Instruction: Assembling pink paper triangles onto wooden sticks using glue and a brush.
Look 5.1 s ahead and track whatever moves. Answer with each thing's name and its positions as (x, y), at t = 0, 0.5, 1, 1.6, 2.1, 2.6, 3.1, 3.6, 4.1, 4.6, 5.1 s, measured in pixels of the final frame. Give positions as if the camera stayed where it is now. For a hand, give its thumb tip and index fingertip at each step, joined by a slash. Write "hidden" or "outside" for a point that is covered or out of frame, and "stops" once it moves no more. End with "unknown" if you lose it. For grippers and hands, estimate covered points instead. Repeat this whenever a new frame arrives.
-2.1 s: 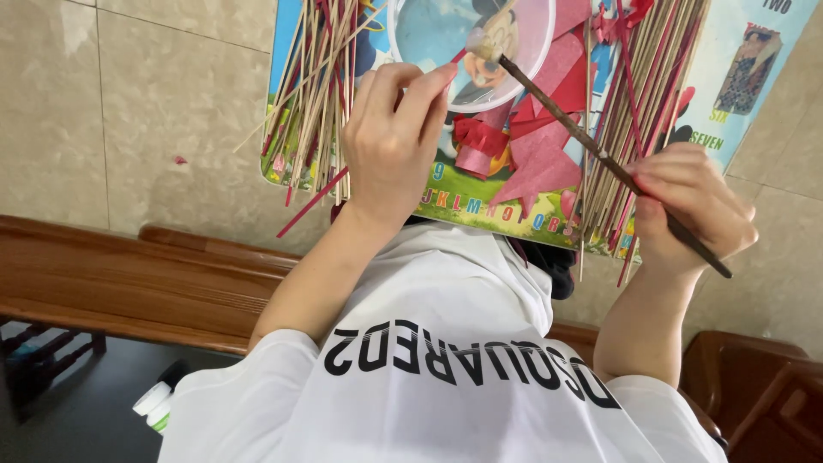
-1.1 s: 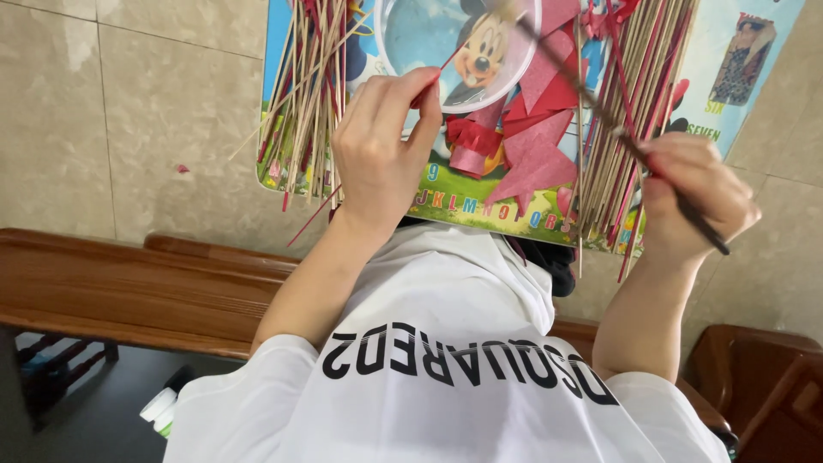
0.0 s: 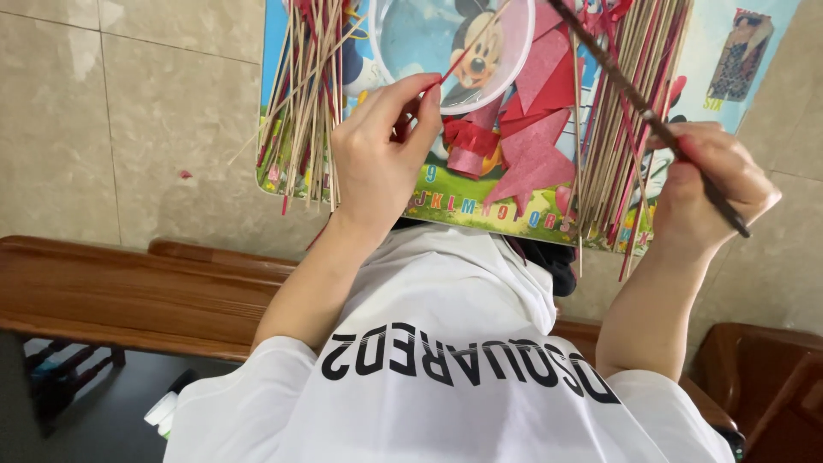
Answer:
dark-handled glue brush: (637, 103) (683, 72) (660, 80) (684, 60) (640, 95) (596, 134) (562, 63) stops
red-stained wooden stick: (409, 126) (407, 125) (409, 130) (413, 131) (421, 135) (411, 140) (439, 102) (703, 215) (768, 185) (762, 206) (819, 193)
pink paper triangle: hidden hidden hidden hidden hidden hidden hidden hidden (584, 35) (720, 144) (767, 49)
left hand: (433, 96)/(431, 79) (434, 93)/(432, 78) (433, 99)/(430, 82) (433, 102)/(431, 86) (428, 99)/(445, 94) (418, 96)/(441, 91) (436, 99)/(435, 88) (601, 172)/(605, 148) (564, 111)/(584, 79) (707, 192)/(740, 128) (796, 85)/(784, 82)
right hand: (675, 159)/(684, 146) (716, 138)/(740, 128) (704, 155)/(714, 127) (725, 149)/(738, 117) (692, 164)/(694, 138) (646, 186)/(647, 161) (583, 76)/(612, 9) (790, 196)/(737, 194) (781, 167)/(732, 164) (736, 181)/(737, 180) (800, 190)/(765, 169)

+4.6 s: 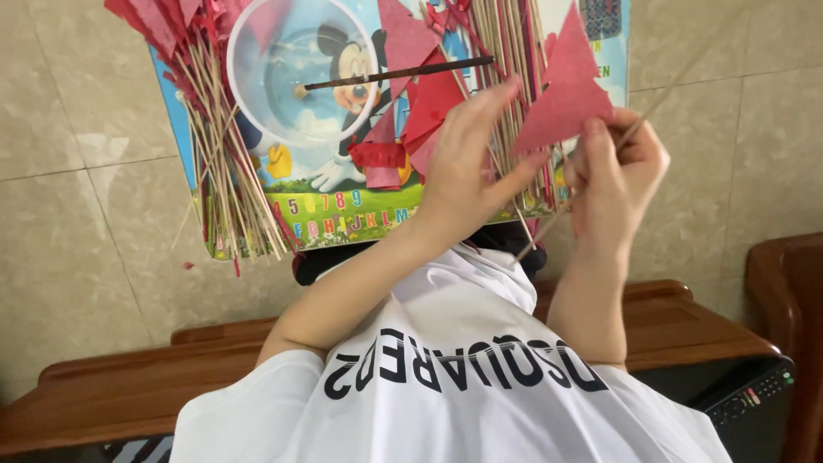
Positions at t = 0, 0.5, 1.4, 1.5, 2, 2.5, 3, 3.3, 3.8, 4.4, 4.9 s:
red-stained wooden stick: (626, 136) (624, 117) (567, 109) (566, 111) (560, 109) (552, 107) (555, 132) (558, 133) (612, 137) (607, 126) (588, 120)
pink paper triangle: (566, 93) (499, 16) (505, 22) (501, 20) (500, 24) (487, 24) (487, 86) (480, 112) (489, 101) (467, 140) (456, 144)
left hand: (541, 147)/(527, 85) (532, 38)/(536, 35) (559, 33)/(569, 26) (558, 28)/(570, 7) (557, 24)/(564, 10) (545, 25)/(554, 15) outside/(487, 1) (490, 62)/(508, 8) (502, 97)/(510, 73) (514, 103)/(506, 103) (494, 130)/(501, 116)
right hand: (593, 121)/(597, 120) (605, 120)/(575, 111) (568, 115)/(532, 136) (565, 118)/(530, 138) (561, 119)/(550, 89) (553, 120)/(553, 92) (562, 150)/(558, 128) (569, 147)/(562, 123) (600, 137)/(579, 104) (580, 133)/(551, 103) (571, 129)/(549, 106)

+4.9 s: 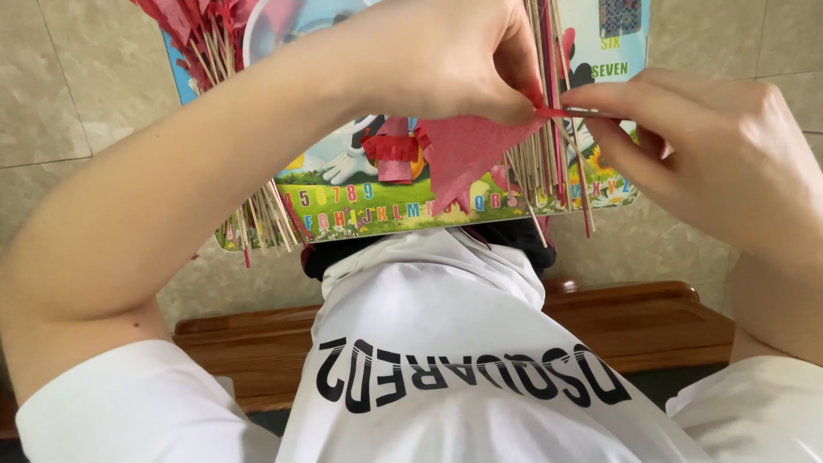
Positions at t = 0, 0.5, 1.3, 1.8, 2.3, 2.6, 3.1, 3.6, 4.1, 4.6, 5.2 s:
red-stained wooden stick: (617, 117) (627, 94) (640, 72) (648, 84) (668, 56) (689, 56) (681, 63) (680, 65) (692, 61) (689, 60) (667, 77)
pink paper triangle: (478, 139) (477, 131) (513, 108) (506, 110) (514, 59) (536, 47) (541, 64) (525, 78) (535, 74) (537, 75) (498, 136)
left hand: (520, 126)/(526, 112) (535, 106)/(530, 101) (546, 93)/(546, 83) (544, 87)/(545, 78) (519, 63)/(522, 45) (454, 66)/(487, 32) (569, 61)/(564, 49) (521, 61)/(517, 46) (515, 40)/(524, 17) (489, 57)/(519, 23) (558, 91)/(534, 95)
right hand: (598, 126)/(577, 101) (574, 96)/(578, 77) (580, 71)/(590, 66) (583, 78)/(598, 64) (626, 44)/(633, 40) (647, 43)/(650, 37) (610, 52)/(617, 48) (637, 49)/(633, 48) (658, 50)/(653, 46) (657, 49)/(656, 43) (605, 73)/(607, 66)

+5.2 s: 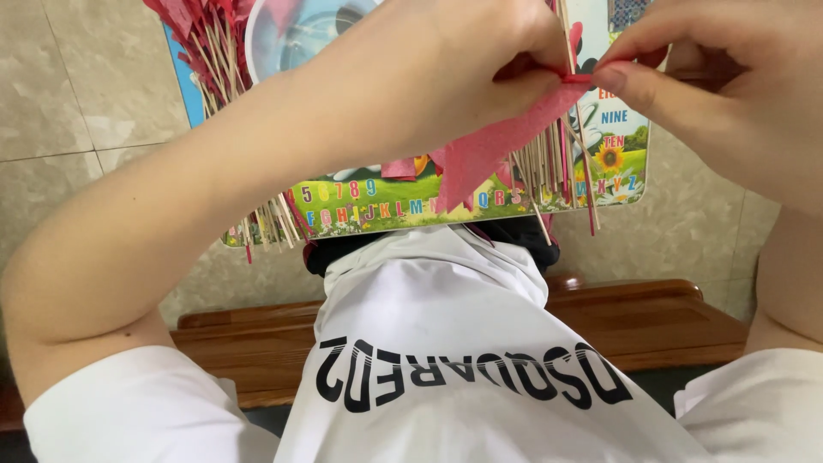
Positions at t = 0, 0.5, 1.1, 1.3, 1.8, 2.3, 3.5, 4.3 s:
red-stained wooden stick: (675, 76) (654, 87) (637, 80) (636, 80) (636, 74) (654, 65) (667, 94) (657, 93)
pink paper triangle: (502, 135) (501, 144) (493, 141) (492, 138) (492, 135) (498, 121) (510, 113) (492, 155)
left hand: (563, 89)/(539, 93) (537, 108)/(507, 116) (539, 95)/(527, 91) (542, 92)/(529, 89) (551, 85)/(543, 76) (545, 77)/(532, 67) (503, 74)/(490, 74) (565, 98)/(544, 73)
right hand: (612, 72)/(614, 65) (591, 95)/(602, 74) (567, 111)/(566, 57) (575, 94)/(581, 74) (574, 77)/(578, 52) (599, 67)/(606, 54) (611, 83)/(620, 70) (587, 82)/(600, 71)

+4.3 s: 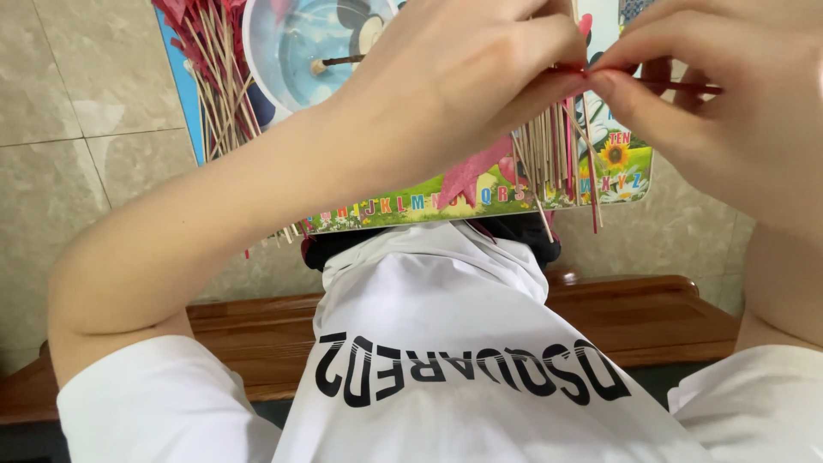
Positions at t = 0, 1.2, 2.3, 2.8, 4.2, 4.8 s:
red-stained wooden stick: (669, 85) (658, 103) (568, 107) (561, 104) (574, 113) (577, 116)
pink paper triangle: (495, 148) (511, 23) (551, 37) (545, 38) (544, 42) (536, 45)
left hand: (571, 89)/(551, 63) (533, 38)/(541, 38) (511, 1)/(516, 14) outside/(499, 3) (519, 8)/(531, 80) (518, 19)/(496, 89)
right hand: (594, 72)/(608, 61) (577, 67)/(574, 49) (561, 88)/(555, 95) (554, 90)/(554, 85) (558, 92)/(560, 96) (561, 101)/(560, 96)

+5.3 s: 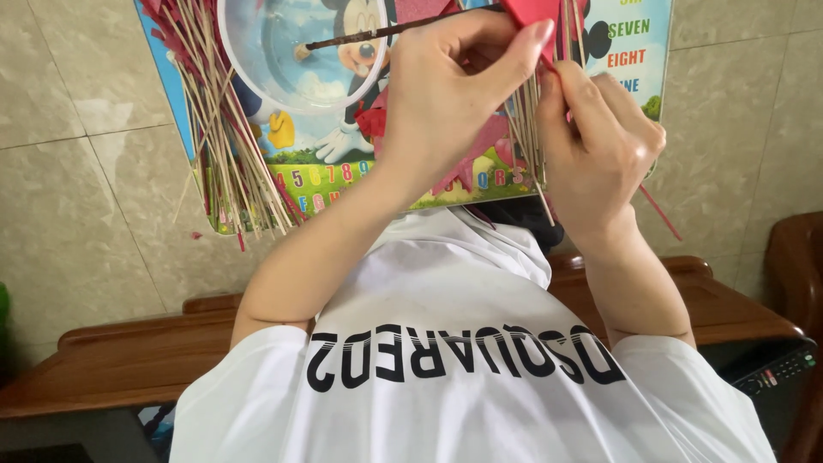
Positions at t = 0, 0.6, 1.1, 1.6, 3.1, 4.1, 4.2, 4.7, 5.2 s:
red-stained wooden stick: (579, 103) (589, 105) (586, 110) (564, 84) (208, 104) (208, 85) (205, 83) (188, 83) hidden
pink paper triangle: (532, 13) (534, 25) (521, 20) (540, 28) hidden hidden hidden hidden hidden
left hand: (535, 31)/(532, 52) outside/(523, 67) outside/(520, 60) (509, 19)/(518, 70) (208, 105)/(207, 92) (208, 97)/(203, 88) (204, 97)/(199, 89) (192, 100)/(180, 86) (34, 147)/(48, 123)
right hand: (559, 80)/(557, 75) (562, 72)/(559, 66) (557, 80)/(555, 75) (557, 81)/(546, 72) (595, 55)/(567, 54) (562, 73)/(543, 81) (561, 76)/(541, 77) (559, 74)/(540, 72) (540, 104)/(551, 100)

